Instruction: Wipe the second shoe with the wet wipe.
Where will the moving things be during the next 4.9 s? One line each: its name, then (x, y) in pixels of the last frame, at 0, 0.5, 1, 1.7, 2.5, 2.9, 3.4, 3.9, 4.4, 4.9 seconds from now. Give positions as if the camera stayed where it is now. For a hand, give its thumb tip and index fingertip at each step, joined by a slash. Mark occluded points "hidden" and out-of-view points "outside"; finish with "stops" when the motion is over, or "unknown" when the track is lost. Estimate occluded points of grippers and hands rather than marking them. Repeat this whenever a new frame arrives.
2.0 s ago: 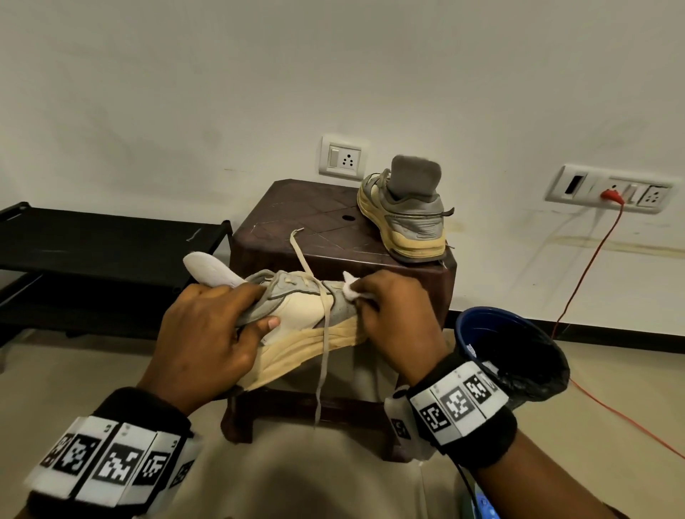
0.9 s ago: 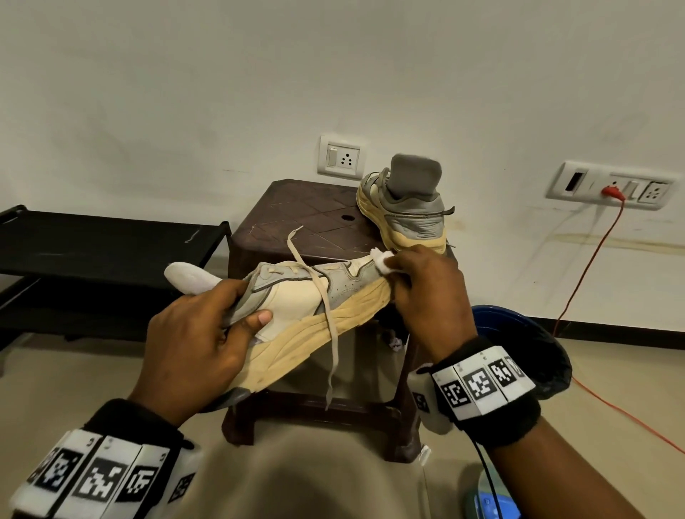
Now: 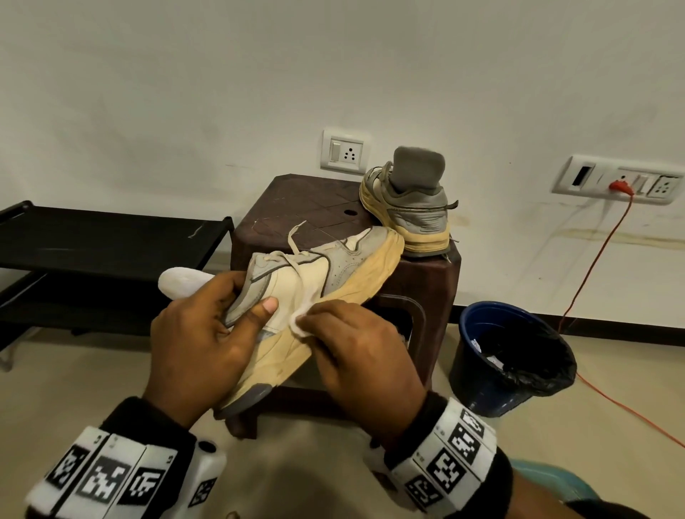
grey and cream sneaker: (302, 300) (326, 301) (323, 320) (315, 316) (280, 245) (309, 248) (318, 233) (322, 241) (317, 234) (323, 235)
crumpled white wet wipe: (301, 322) (375, 234) (341, 265) (327, 254) (268, 291) (337, 232) (321, 273) (338, 249) (329, 276) (331, 279)
left hand: (274, 306)/(265, 283) (307, 314)/(299, 291) (305, 330)/(299, 305) (296, 320)/(290, 293) (253, 265)/(244, 239) (290, 263)/(276, 237) (304, 250)/(294, 231) (303, 311)/(290, 247) (295, 292)/(285, 246) (304, 286)/(303, 253)
right hand: (312, 343)/(304, 321) (386, 248)/(383, 236) (359, 273)/(347, 257) (343, 273)/(331, 250) (294, 316)/(274, 290) (346, 246)/(346, 233) (335, 285)/(325, 271) (349, 262)/(341, 254) (345, 287)/(321, 251) (341, 289)/(326, 278)

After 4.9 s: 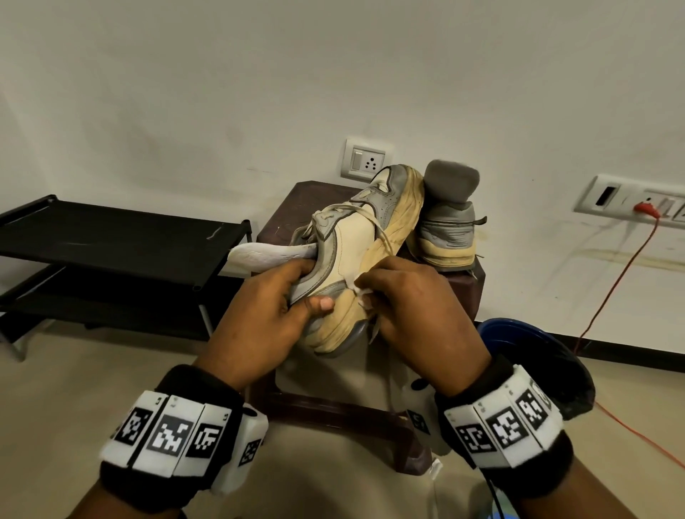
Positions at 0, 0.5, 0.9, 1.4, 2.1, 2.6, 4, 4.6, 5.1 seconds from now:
grey and cream sneaker: (353, 244) (362, 246) (360, 239) (358, 230) (357, 232) (347, 235) (370, 272) (423, 205) (414, 190)
crumpled white wet wipe: (358, 289) (380, 276) (331, 288) (327, 263) (331, 265) (334, 307) (400, 273) (460, 181) (430, 216)
left hand: (332, 295)/(331, 261) (334, 290)/(345, 257) (336, 284)/(348, 252) (337, 313)/(348, 253) (328, 308)/(340, 253) (322, 296)/(323, 242) (376, 244)/(346, 230) (426, 226)/(391, 149) (417, 208)/(407, 156)
right hand: (367, 300)/(352, 288) (384, 288)/(368, 268) (357, 289)/(348, 278) (347, 273)/(335, 258) (358, 277)/(345, 264) (359, 318)/(344, 301) (443, 305)/(421, 273) (490, 206)/(473, 182) (445, 245)/(446, 213)

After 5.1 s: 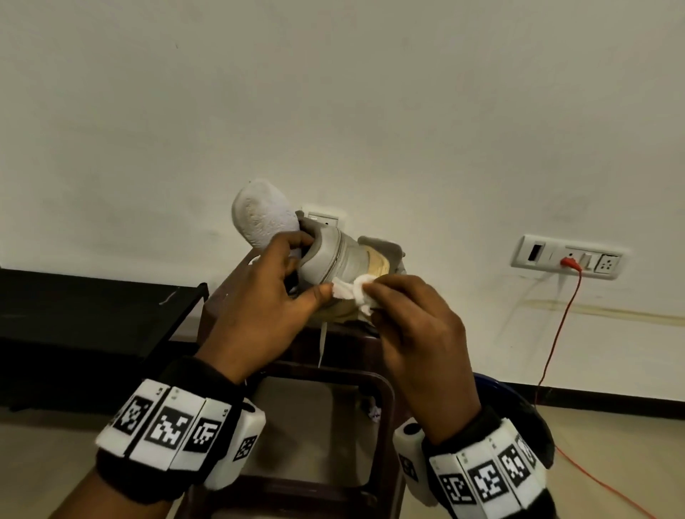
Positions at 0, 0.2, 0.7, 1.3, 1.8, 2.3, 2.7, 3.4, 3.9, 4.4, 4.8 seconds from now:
grey and cream sneaker: (334, 270) (337, 270) (321, 291) (317, 304) (304, 289) (329, 395) (293, 407) (274, 408) (270, 397) (276, 397) (275, 388)
crumpled white wet wipe: (354, 290) (353, 289) (339, 305) (327, 319) (327, 316) (349, 298) (284, 369) (275, 364) (292, 342) (323, 315) (302, 328)
left hand: (338, 285)/(326, 241) (337, 285)/(336, 255) (336, 300)/(332, 262) (333, 327)/(345, 288) (340, 345)/(355, 304) (379, 361)/(366, 326) (305, 393)/(323, 329) (301, 375)/(308, 318) (284, 373)/(297, 317) (283, 367)/(297, 317) (282, 339)/(287, 297)
right hand: (369, 317)/(367, 288) (371, 315)/(366, 288) (363, 335)/(348, 307) (354, 336)/(337, 312) (341, 341)/(330, 315) (371, 319)/(361, 294) (303, 388)/(286, 373) (294, 381)/(279, 370) (317, 370)/(300, 345) (343, 333)/(329, 314) (328, 341)/(320, 322)

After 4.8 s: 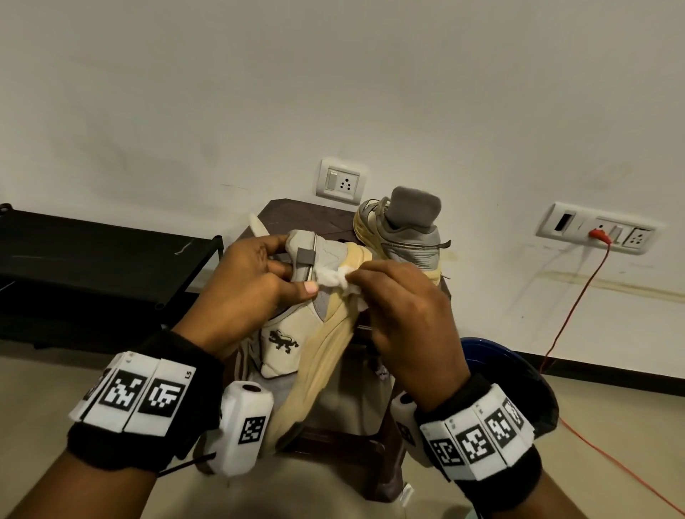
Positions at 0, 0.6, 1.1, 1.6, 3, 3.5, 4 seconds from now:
grey and cream sneaker: (305, 337) (327, 323) (324, 326) (307, 331) (337, 363) (343, 363) (339, 358)
crumpled white wet wipe: (334, 278) (357, 266) (368, 244) (327, 317) (355, 305) (329, 320) (326, 312)
left hand: (313, 289)/(318, 247) (339, 272)/(334, 242) (340, 274)/(333, 253) (318, 270)/(332, 253) (339, 318)/(371, 280) (342, 334)/(376, 268) (323, 317)/(356, 267)
right hand: (362, 293)/(354, 274) (370, 286)/(365, 269) (381, 261)/(379, 243) (348, 334)/(335, 313) (373, 311)/(362, 296) (346, 335)/(328, 320) (341, 335)/(324, 323)

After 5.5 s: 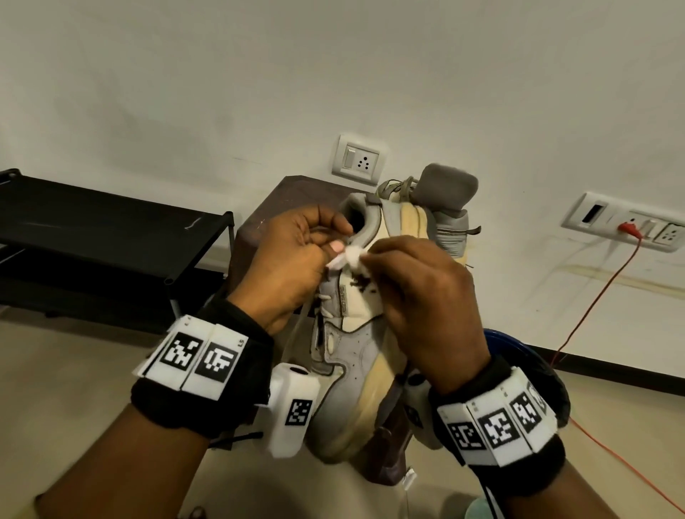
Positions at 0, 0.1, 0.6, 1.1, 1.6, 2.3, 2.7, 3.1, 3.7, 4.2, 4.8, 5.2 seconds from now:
grey and cream sneaker: (359, 321) (362, 326) (357, 326) (355, 305) (356, 273) (354, 279) (343, 274) (362, 294) (363, 289) (350, 279) (369, 272) (371, 271)
crumpled white wet wipe: (350, 259) (352, 258) (342, 278) (371, 255) (368, 263) (369, 250) (366, 298) (379, 263) (383, 261) (358, 272) (367, 275) (371, 277)
left hand: (339, 248)/(353, 236) (346, 256)/(362, 251) (347, 273)/(345, 242) (335, 255)/(328, 241) (341, 224)/(324, 188) (346, 246)/(328, 231) (326, 221)/(328, 211) (347, 229)/(352, 215) (345, 226)/(352, 211) (342, 211)/(344, 207) (387, 217)/(383, 203) (367, 251)/(366, 240)
right hand: (368, 275)/(362, 266) (373, 266)/(367, 258) (365, 295)/(351, 289) (389, 275)/(381, 265) (385, 278)/(378, 267) (388, 261)/(382, 251) (392, 307)/(373, 294) (399, 276)/(387, 261) (402, 269)/(388, 253) (379, 281)/(369, 267) (394, 276)/(375, 270) (391, 285)/(377, 272)

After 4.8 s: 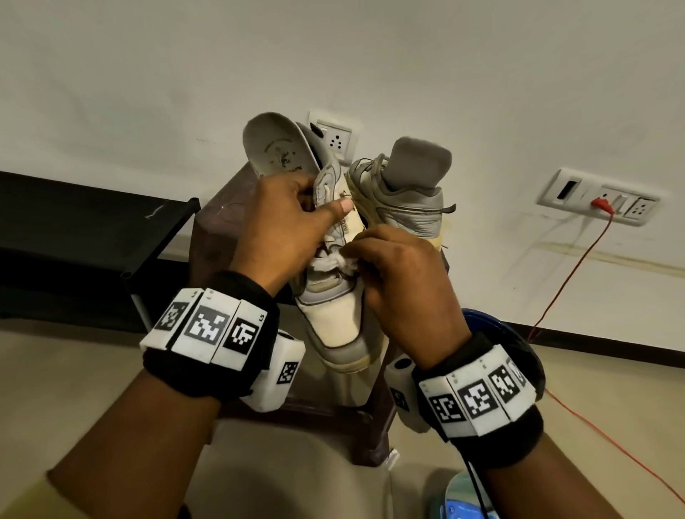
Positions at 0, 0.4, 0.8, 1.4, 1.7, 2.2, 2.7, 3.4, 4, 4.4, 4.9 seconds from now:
grey and cream sneaker: (332, 257) (335, 255) (334, 258) (329, 245) (330, 248) (339, 243) (337, 243) (327, 231) (332, 231) (303, 246) (327, 303)
crumpled white wet wipe: (330, 260) (335, 262) (331, 261) (343, 264) (348, 272) (363, 255) (342, 272) (349, 283) (355, 292) (384, 257) (396, 246)
left hand: (349, 197)/(345, 181) (330, 235)/(328, 222) (318, 263)/(335, 224) (323, 245)/(329, 213) (308, 229)/(309, 207) (320, 228)/(324, 207) (339, 229)/(343, 208) (345, 230)/(353, 200) (348, 273)/(352, 254) (363, 273)/(348, 248) (357, 275)/(326, 268)
right hand: (357, 261)/(338, 254) (357, 270)/(341, 257) (353, 270)/(338, 254) (365, 270)/(353, 259) (372, 282)/(350, 266) (382, 265)/(366, 249) (363, 281)/(351, 268) (327, 285)/(322, 284) (365, 307)/(359, 288) (402, 275)/(393, 251) (400, 266)/(399, 237)

